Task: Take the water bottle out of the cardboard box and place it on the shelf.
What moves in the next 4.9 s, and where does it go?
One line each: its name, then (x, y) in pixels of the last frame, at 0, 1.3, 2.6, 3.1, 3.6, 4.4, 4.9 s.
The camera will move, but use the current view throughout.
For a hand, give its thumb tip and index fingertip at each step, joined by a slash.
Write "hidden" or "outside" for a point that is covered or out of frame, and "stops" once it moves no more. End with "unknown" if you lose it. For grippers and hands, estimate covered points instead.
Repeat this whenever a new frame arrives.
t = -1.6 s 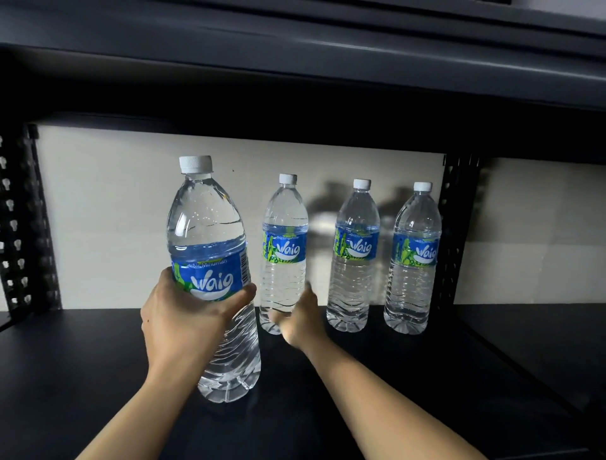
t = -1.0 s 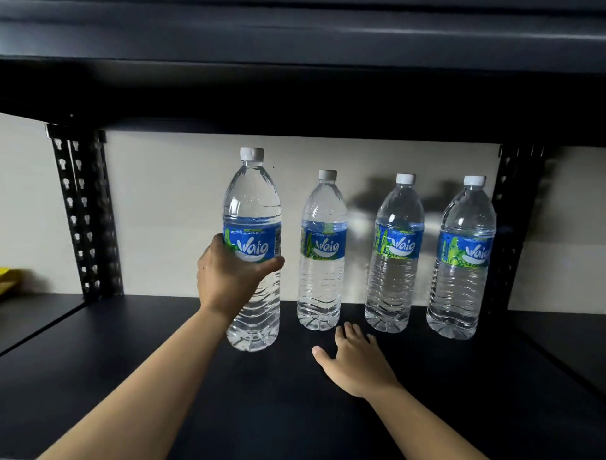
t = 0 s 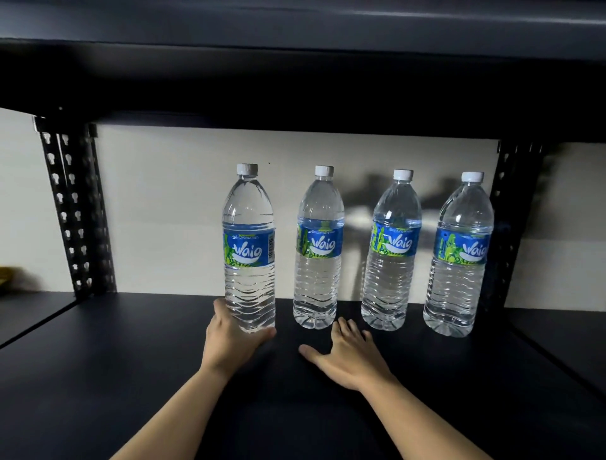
left hand: (272, 329)/(234, 308) (272, 312)/(237, 299) outside outside outside outside outside
right hand: (302, 345)/(337, 317) (303, 344)/(336, 316) outside outside outside outside outside

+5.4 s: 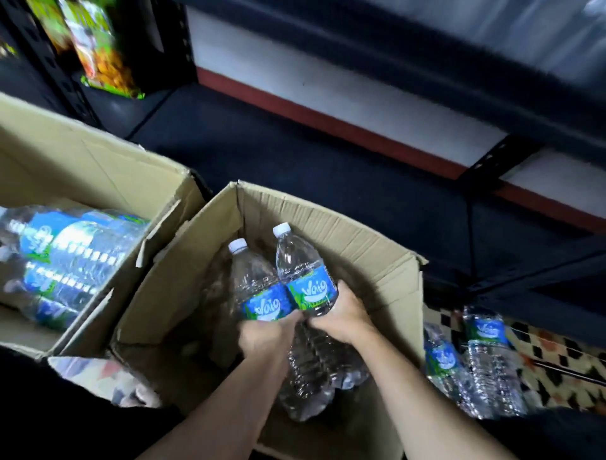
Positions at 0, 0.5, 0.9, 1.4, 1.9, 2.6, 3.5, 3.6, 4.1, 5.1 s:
clear water bottle with blue label: (317, 304) (398, 261) outside hidden outside outside outside stops
clear water bottle with blue label: (275, 327) (314, 278) hidden hidden hidden hidden hidden outside outside outside
left hand: (300, 308)/(271, 322) (349, 247)/(290, 216) outside unknown
right hand: (304, 319)/(323, 295) (345, 266)/(387, 229) outside outside outside outside outside outside outside outside

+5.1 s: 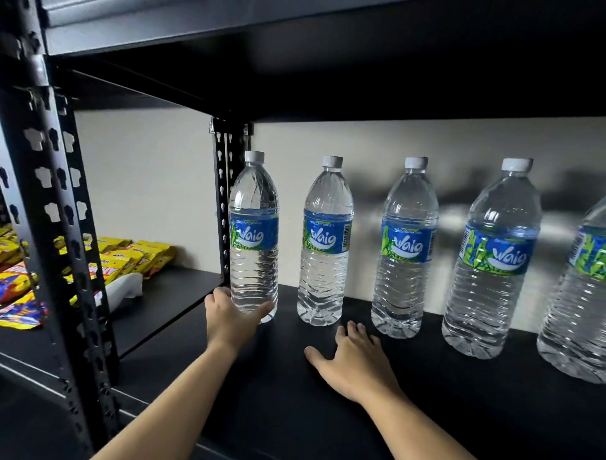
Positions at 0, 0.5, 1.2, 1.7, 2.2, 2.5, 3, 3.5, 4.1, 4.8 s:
left hand: (269, 303)/(235, 293) (271, 292)/(246, 286) (270, 286)/(241, 282) (271, 288)/(241, 284) (267, 287)/(242, 282) (269, 291)/(244, 282) (256, 322)/(235, 307) outside outside outside
right hand: (309, 344)/(343, 318) (309, 343)/(343, 318) (309, 344)/(343, 318) (312, 338)/(350, 310) (306, 307)/(339, 303) (305, 316)/(339, 307) (321, 348)/(340, 329) outside outside outside

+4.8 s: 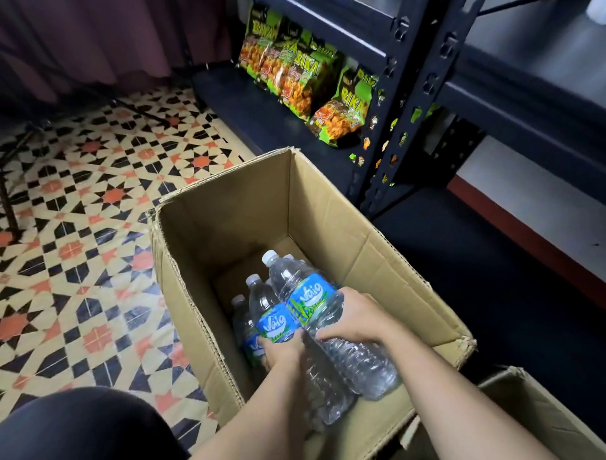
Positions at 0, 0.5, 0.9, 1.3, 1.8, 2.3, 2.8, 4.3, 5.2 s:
clear water bottle with blue label: (327, 321) (328, 311) (344, 300) (375, 275) hidden hidden hidden hidden hidden
clear water bottle with blue label: (290, 346) (289, 343) (294, 325) (303, 294) hidden hidden hidden hidden hidden
left hand: (307, 332)/(260, 340) (320, 336)/(293, 360) unknown
right hand: (316, 337)/(331, 305) (323, 347)/(341, 289) (335, 322)/(351, 286) (348, 305)/(383, 260) unknown

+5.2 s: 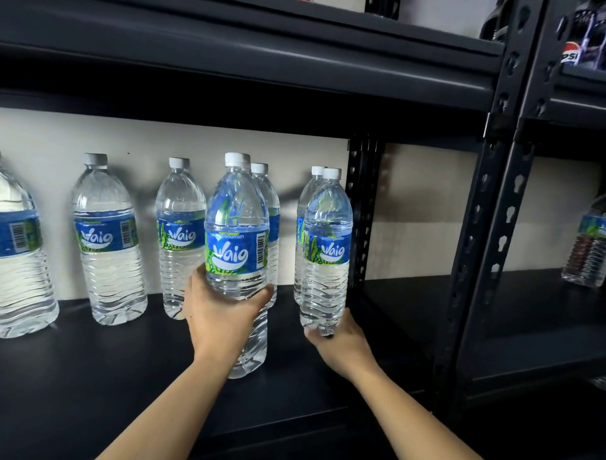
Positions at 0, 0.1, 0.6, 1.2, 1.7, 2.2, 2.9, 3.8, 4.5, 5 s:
clear water bottle with blue label: (237, 265) (242, 267) (257, 255) (256, 259) (259, 254) (258, 252) (260, 250) (261, 252) (261, 252) hidden
left hand: (269, 284)/(219, 265) (272, 286)/(223, 266) (283, 274)/(235, 256) (281, 336)/(245, 305) (281, 324)/(245, 303) (278, 319)/(242, 303) (282, 315)/(246, 310) (263, 340)/(235, 320) outside unknown
right hand: (300, 332)/(334, 314) (304, 348)/(342, 327) (302, 351)/(341, 326) (298, 353)/(345, 319) (300, 350)/(345, 319) (300, 350)/(345, 319) (300, 350)/(344, 318) (309, 342)/(333, 340) outside outside

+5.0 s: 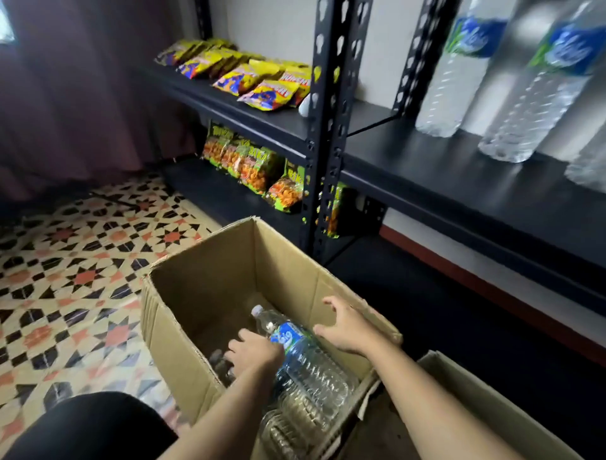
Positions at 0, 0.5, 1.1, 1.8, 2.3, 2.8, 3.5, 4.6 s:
clear water bottle with blue label: (303, 359) (291, 353) (297, 355) (299, 354) (296, 355) (298, 355) (330, 292) outside
clear water bottle with blue label: (232, 377) (250, 406) (252, 404) (254, 401) (250, 408) (251, 404) (272, 316) outside
left hand: (271, 343)/(248, 338) (284, 389)/(250, 421) (279, 395)/(247, 419) (278, 390)/(245, 416) (276, 393)/(269, 406) (279, 385)/(254, 408) (301, 311)/(251, 316) outside
right hand: (312, 328)/(321, 300) (281, 379)/(308, 329) (288, 378)/(312, 338) (286, 379)/(312, 336) (285, 379)/(312, 334) (287, 376)/(309, 339) (313, 317)/(336, 279) outside

